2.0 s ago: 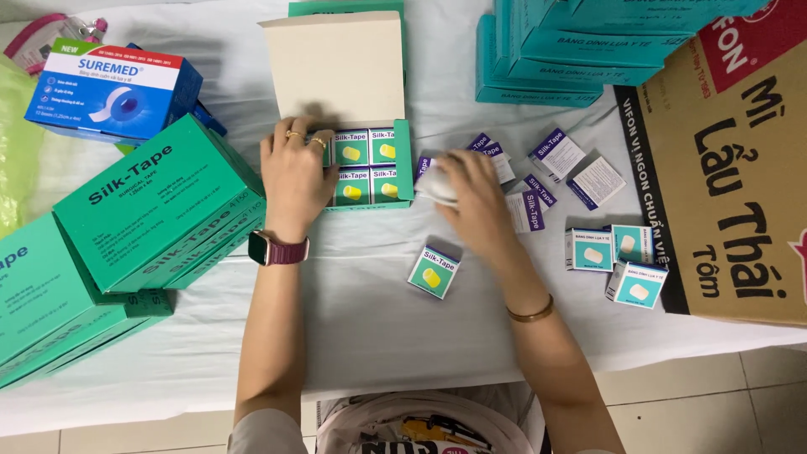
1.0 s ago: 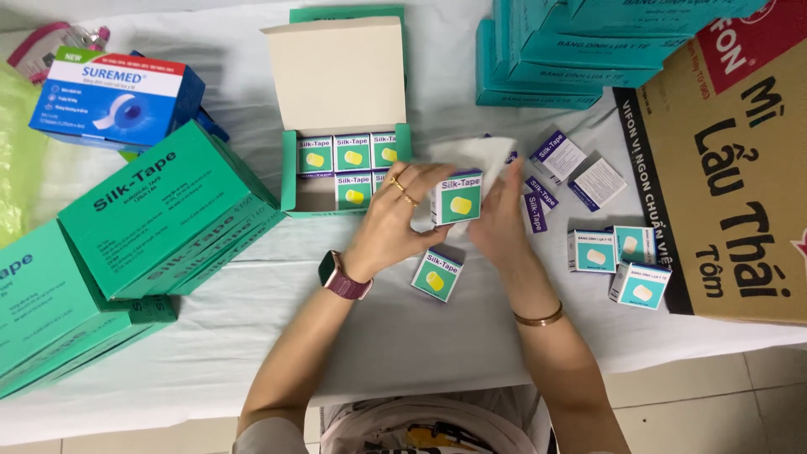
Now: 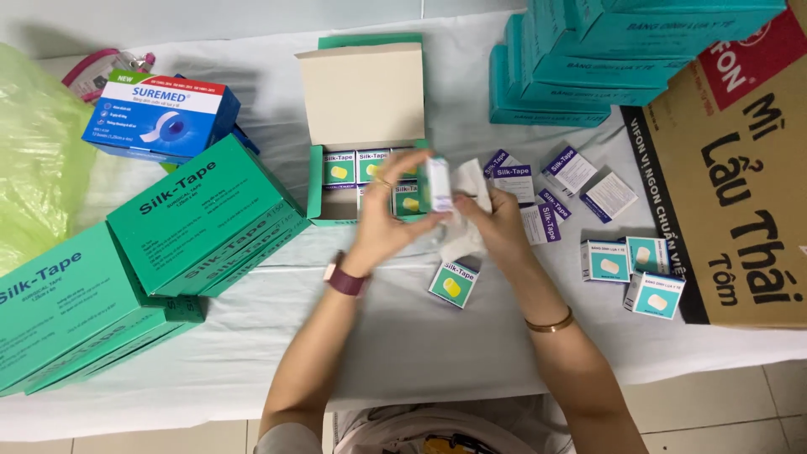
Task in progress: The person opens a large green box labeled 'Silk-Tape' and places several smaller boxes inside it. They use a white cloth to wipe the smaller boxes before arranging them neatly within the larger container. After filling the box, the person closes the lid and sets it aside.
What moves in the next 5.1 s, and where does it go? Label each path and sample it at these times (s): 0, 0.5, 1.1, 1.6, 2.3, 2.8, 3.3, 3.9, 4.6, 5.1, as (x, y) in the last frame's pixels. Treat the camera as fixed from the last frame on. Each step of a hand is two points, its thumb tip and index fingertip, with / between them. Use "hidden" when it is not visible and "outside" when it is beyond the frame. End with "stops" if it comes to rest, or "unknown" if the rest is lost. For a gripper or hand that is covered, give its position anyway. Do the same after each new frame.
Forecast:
white wiping cloth: (468, 202) (479, 201) (473, 218) (461, 218) (481, 176) (475, 200) (544, 208) (529, 202) (478, 193) (455, 201)
small Silk-Tape box: (436, 185) (349, 197) (345, 203) (340, 210) stops
small Silk-Tape box: (454, 282) (454, 282) (454, 282) (464, 229) (448, 202) (439, 195) (396, 170) (407, 163) stops
small Silk-Tape box: (540, 224) (540, 224) (540, 224) (540, 224) (540, 224) (540, 224) (540, 224) (499, 228) (466, 206) (448, 203)
left hand: (448, 218)/(429, 157) (356, 214)/(363, 172) (351, 215)/(355, 178) (431, 243)/(425, 182) (447, 233)/(436, 173) (432, 217)/(428, 169) (389, 196)/(379, 143) (448, 233)/(437, 175) (449, 242)/(453, 179) (444, 240)/(443, 191)
right hand: (459, 201)/(453, 197) (475, 193)/(476, 192) (453, 239)/(466, 213) (457, 248)/(458, 200) (467, 203)/(488, 168) (455, 213)/(462, 192) (512, 230)/(558, 198) (502, 224)/(514, 207) (467, 215)/(461, 197) (429, 243)/(449, 187)

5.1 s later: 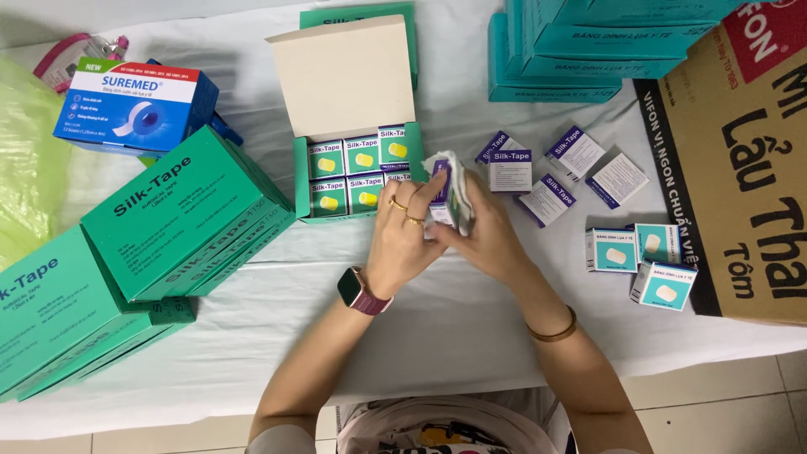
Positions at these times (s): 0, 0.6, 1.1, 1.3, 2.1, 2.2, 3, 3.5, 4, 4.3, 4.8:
white wiping cloth: (454, 183) (480, 208) (504, 181) (528, 166) (493, 232) (487, 237) (468, 222) (479, 232) (503, 185) (554, 156) (527, 200)
small Silk-Tape box: (443, 193) (437, 188) (392, 185) (390, 186) (403, 183) stops
small Silk-Tape box: (509, 170) (509, 170) (509, 170) (509, 170) (479, 187) (471, 191) (443, 198) (447, 190) (361, 151) stops
small Silk-Tape box: (546, 199) (546, 199) (546, 199) (546, 199) (546, 199) (546, 199) (546, 199) (546, 199) (546, 199) (546, 199) (499, 205)
left hand: (444, 225)/(441, 174) (445, 218)/(411, 152) (394, 213)/(387, 140) (386, 199)/(384, 153) (463, 221)/(450, 167) (471, 224)/(459, 170) (435, 217)/(423, 171) (442, 215)/(431, 161) (348, 179)/(350, 137) (352, 171)/(346, 140) (433, 214)/(419, 157)
right hand: (427, 230)/(448, 168) (467, 199)/(467, 186) (504, 166)/(506, 165) (521, 159)/(526, 158) (488, 183)/(484, 163) (476, 190)/(471, 171) (472, 184)/(456, 170) (460, 193)/(452, 200) (495, 168)/(483, 177) (525, 166)/(562, 149) (498, 196)/(504, 169)

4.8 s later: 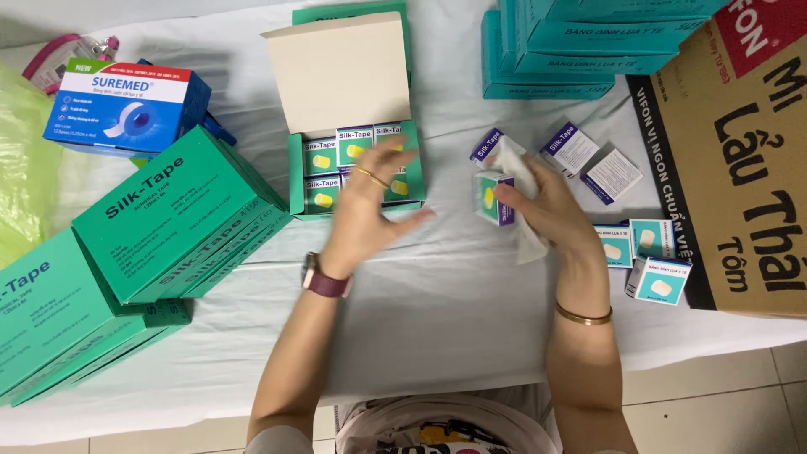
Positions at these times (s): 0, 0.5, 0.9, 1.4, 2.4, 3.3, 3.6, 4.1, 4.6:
white wiping cloth: (522, 195) (486, 172) (459, 195) (487, 183) (484, 176) (485, 153) (556, 136) (478, 210) (463, 181)
large green Silk-Tape box with hinged lid: (357, 169) (357, 169) (357, 169) (357, 169) (357, 169) (381, 163) (403, 164) stops
small Silk-Tape box: (496, 198) (450, 195) (452, 206) (464, 181) (350, 177) (393, 183) stops
small Silk-Tape box: (494, 148) (494, 148) (494, 148) (494, 148) (494, 148) (493, 134) (528, 129) (443, 202) (444, 201)
left hand: (428, 209)/(414, 152) (438, 223)/(441, 166) (443, 237)/(429, 158) (459, 219)/(441, 172) (342, 204)/(349, 154) (375, 187)/(365, 144) (412, 194)/(398, 142) (455, 229)/(460, 173) (450, 223)/(445, 178)
right hand: (493, 191)/(499, 164) (498, 180)/(503, 136) (449, 190)/(451, 179) (489, 165)/(472, 161) (477, 169)/(462, 183) (480, 170)/(508, 124) (541, 137)/(559, 116) (466, 203)/(455, 187) (455, 193)/(460, 169)

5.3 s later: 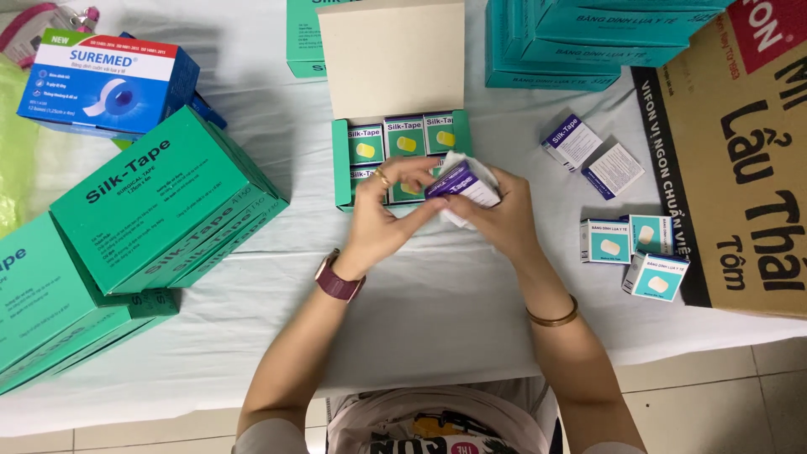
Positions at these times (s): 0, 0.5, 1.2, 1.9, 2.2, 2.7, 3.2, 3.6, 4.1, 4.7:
white wiping cloth: (462, 183) (461, 220) (482, 181) (565, 149) (496, 203) (464, 205) (484, 214) (518, 159) (526, 146) (560, 185)
small Silk-Tape box: (463, 187) (432, 170) (360, 140) (371, 135) stops
small Silk-Tape box: (571, 143) (571, 143) (571, 143) (564, 122) (468, 172) (463, 195) (455, 194) (383, 154) (371, 179) (372, 181)
left hand: (444, 208)/(434, 165) (439, 201)/(412, 143) (378, 148)/(346, 112) (384, 160)/(369, 130) (456, 206)/(455, 148) (454, 210)/(470, 163) (462, 222)/(455, 158) (391, 185)/(376, 126) (372, 205)/(373, 146) (297, 115)/(315, 85)
right hand: (450, 198)/(455, 186) (485, 173)/(446, 195) (504, 160)/(491, 174) (548, 134)/(583, 106) (502, 162)/(472, 167) (474, 172)/(456, 162) (478, 172)/(462, 180) (540, 134)/(514, 147) (529, 136)/(530, 144) (476, 159)/(493, 118)

